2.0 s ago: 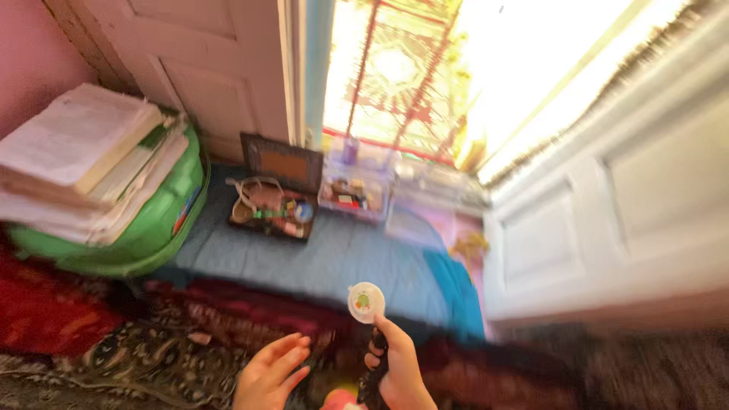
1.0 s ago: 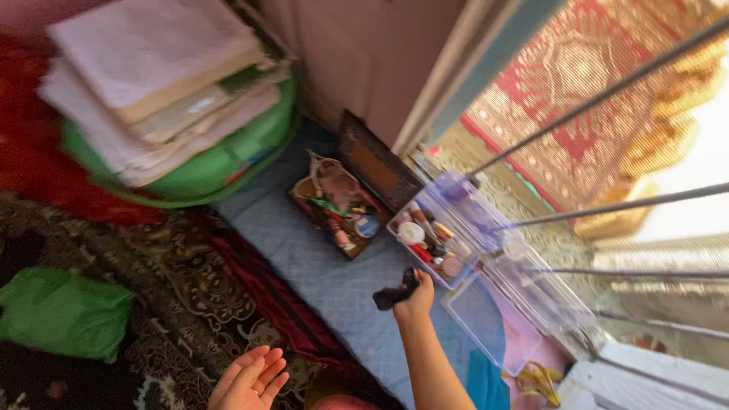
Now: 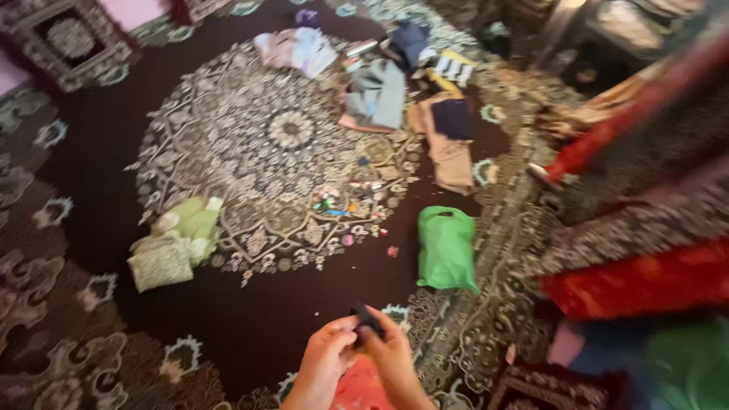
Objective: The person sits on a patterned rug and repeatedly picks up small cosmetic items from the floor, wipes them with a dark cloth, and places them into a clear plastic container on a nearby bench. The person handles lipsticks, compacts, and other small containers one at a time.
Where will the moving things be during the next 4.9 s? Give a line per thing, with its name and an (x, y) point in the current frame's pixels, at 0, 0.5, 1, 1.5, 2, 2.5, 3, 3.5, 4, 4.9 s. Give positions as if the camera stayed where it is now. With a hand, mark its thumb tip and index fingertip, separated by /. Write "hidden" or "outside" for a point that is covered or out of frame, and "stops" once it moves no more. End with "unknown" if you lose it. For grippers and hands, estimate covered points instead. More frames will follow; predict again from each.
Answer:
dark wiping cloth: (366, 322) (396, 207) (374, 155) (344, 152) (339, 199) (335, 192) (337, 121) (333, 20) outside (321, 12)
pale pink powder puff with black band: hidden (332, 200) (332, 200) (332, 200) (332, 200) (341, 188) (335, 124) (347, 63) (344, 32) (353, 33)
left hand: (349, 335)/(360, 322) (272, 201)/(277, 199) (264, 119)/(270, 121) (281, 117)/(286, 121) (309, 183)/(313, 188) (302, 176)/(305, 182) (328, 115)/(330, 120) (323, 56)/(333, 59) (322, 21)/(332, 28) (329, 1)/(344, 11)
right hand: (363, 328)/(365, 308) (399, 205)/(399, 200) (386, 143)/(381, 147) (353, 143)/(353, 145) (337, 199)/(338, 199) (339, 185)/(337, 187) (334, 117)/(336, 117) (333, 26)/(330, 7) outside (318, 27)/outside

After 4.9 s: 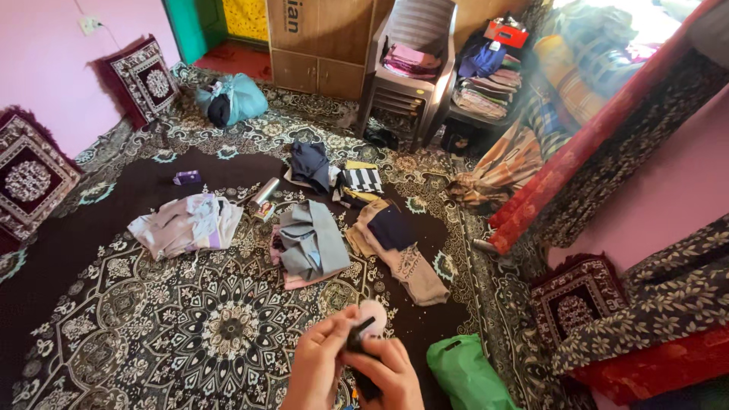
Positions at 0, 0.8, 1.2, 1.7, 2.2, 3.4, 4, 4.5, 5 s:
dark wiping cloth: (363, 367) (408, 392) (513, 409) outside outside outside outside outside outside
pale pink powder puff with black band: (368, 319) (377, 395) outside outside outside outside hidden hidden hidden
left hand: (344, 320)/(358, 311) (360, 389)/(375, 385) (445, 409)/(454, 407) outside outside outside outside outside outside
right hand: (364, 384)/(351, 358) outside/(400, 392) outside outside outside outside outside outside outside

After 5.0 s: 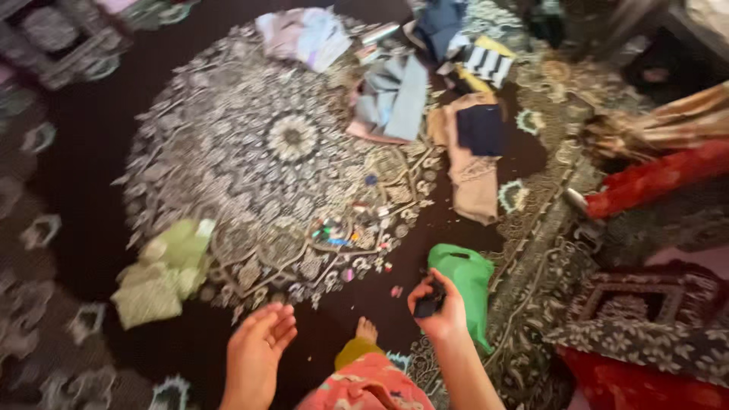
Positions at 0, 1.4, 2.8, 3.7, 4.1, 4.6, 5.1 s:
dark wiping cloth: (429, 298) (332, 224) (308, 100) (298, 86) (305, 91) (266, 102) (229, 169)
black makeup palette with red shades: hidden (334, 209) (375, 174) (358, 116) (350, 95) (326, 111) (277, 193)
left hand: (269, 315)/(277, 305) (309, 181)/(313, 185) (317, 129)/(332, 139) (318, 40)/(345, 72) (281, 20)/(315, 53) (271, 28)/(290, 65) (219, 145)/(256, 154)
right hand: (438, 269)/(435, 272) (328, 220)/(335, 221) (291, 111)/(331, 82) (310, 105)/(325, 77) (310, 107)/(335, 76) (259, 122)/(292, 90) (237, 161)/(258, 163)

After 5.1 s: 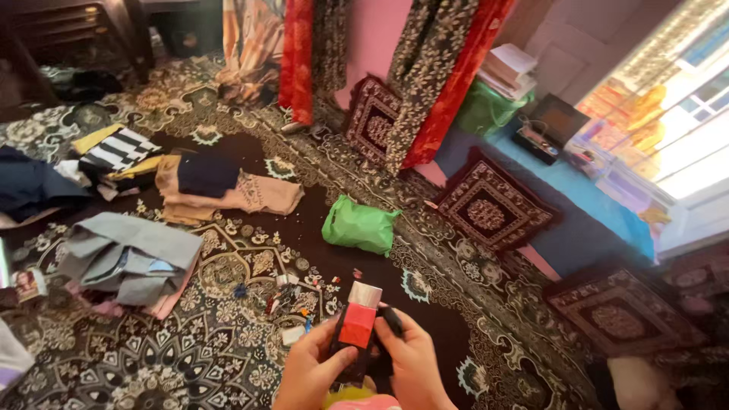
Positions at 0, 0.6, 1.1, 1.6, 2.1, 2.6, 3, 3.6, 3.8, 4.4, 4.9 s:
dark wiping cloth: (385, 330) (456, 356) outside (639, 345) (714, 284) (706, 198) (661, 170) (574, 161) (548, 159) (536, 162) (541, 174)
black makeup palette with red shades: (358, 322) (423, 355) (536, 399) (662, 329) (709, 263) (703, 191) (659, 149) (571, 139) (546, 139) (533, 144) (564, 131)
left hand: (353, 352)/(353, 319) (414, 359)/(426, 347) (529, 386)/(530, 384) (629, 321)/(636, 334) (692, 264)/(688, 257) (672, 198)/(662, 201) (631, 159)/(626, 162) (580, 128)/(571, 133) (555, 159)/(547, 163) (553, 176)/(545, 182) (555, 181)/(546, 184)
right hand: (381, 320)/(374, 307) (450, 385)/(455, 332) outside/(599, 389) (636, 355)/(654, 330) (718, 276)/(701, 275) (704, 194)/(694, 193) (655, 164)/(651, 167) (571, 150)/(568, 151) (544, 149)/(543, 150) (534, 157)/(534, 157) (540, 167)/(536, 165)

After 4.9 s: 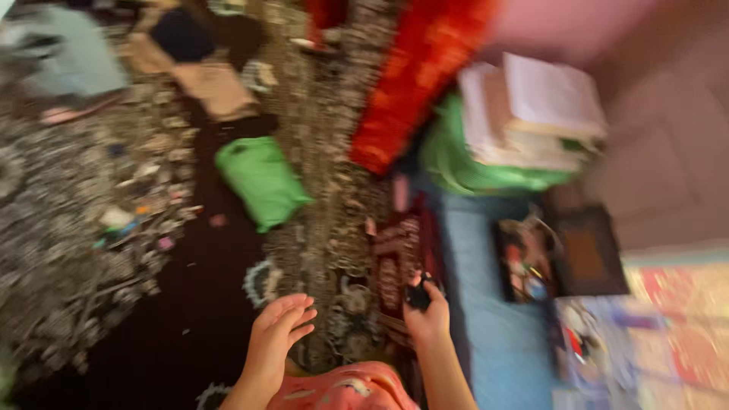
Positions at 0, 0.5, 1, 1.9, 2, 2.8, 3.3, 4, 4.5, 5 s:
dark wiping cloth: (418, 294) (106, 336) outside (45, 213) (65, 229) (49, 197) outside outside outside outside
dark nail polish bottle with teal cap: hidden (110, 247) (110, 247) (110, 247) (110, 247) (41, 191) outside outside outside outside
left hand: (296, 303)/(304, 297) (108, 345)/(117, 338) outside outside outside (2, 209)/(18, 211) outside outside outside outside
right hand: (427, 284)/(427, 276) (81, 320)/(75, 330) outside (41, 208)/(45, 209) (58, 225)/(66, 227) (36, 199)/(42, 204) outside outside outside outside

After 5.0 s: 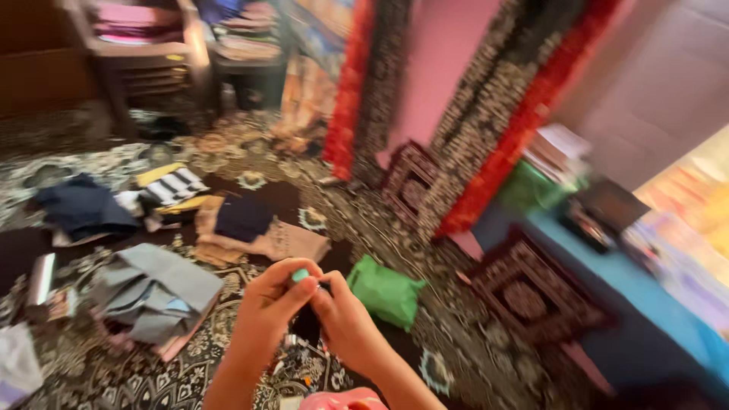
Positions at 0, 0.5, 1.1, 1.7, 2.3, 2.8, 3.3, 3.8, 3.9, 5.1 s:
dark wiping cloth: (322, 292) (376, 353) (471, 319) (460, 336) (495, 333) (568, 358) (680, 399) outside outside (669, 284)
dark nail polish bottle with teal cap: (302, 278) (378, 315) (417, 317) (459, 345) (487, 348) (559, 361) (651, 380) outside outside (661, 277)
left hand: (309, 282)/(313, 276) (371, 330)/(381, 302) (415, 329)/(423, 313) (453, 354)/(459, 330) (484, 361)/(488, 345) (561, 369)/(561, 360) (671, 389)/(661, 376) outside outside (695, 277)/(681, 278)
right hand: (315, 298)/(314, 293) (396, 323)/(389, 323) (472, 312)/(473, 308) (476, 322)/(469, 331) (517, 326)/(501, 328) (588, 350)/(570, 351) (682, 391)/(666, 391) outside outside (670, 278)/(664, 277)

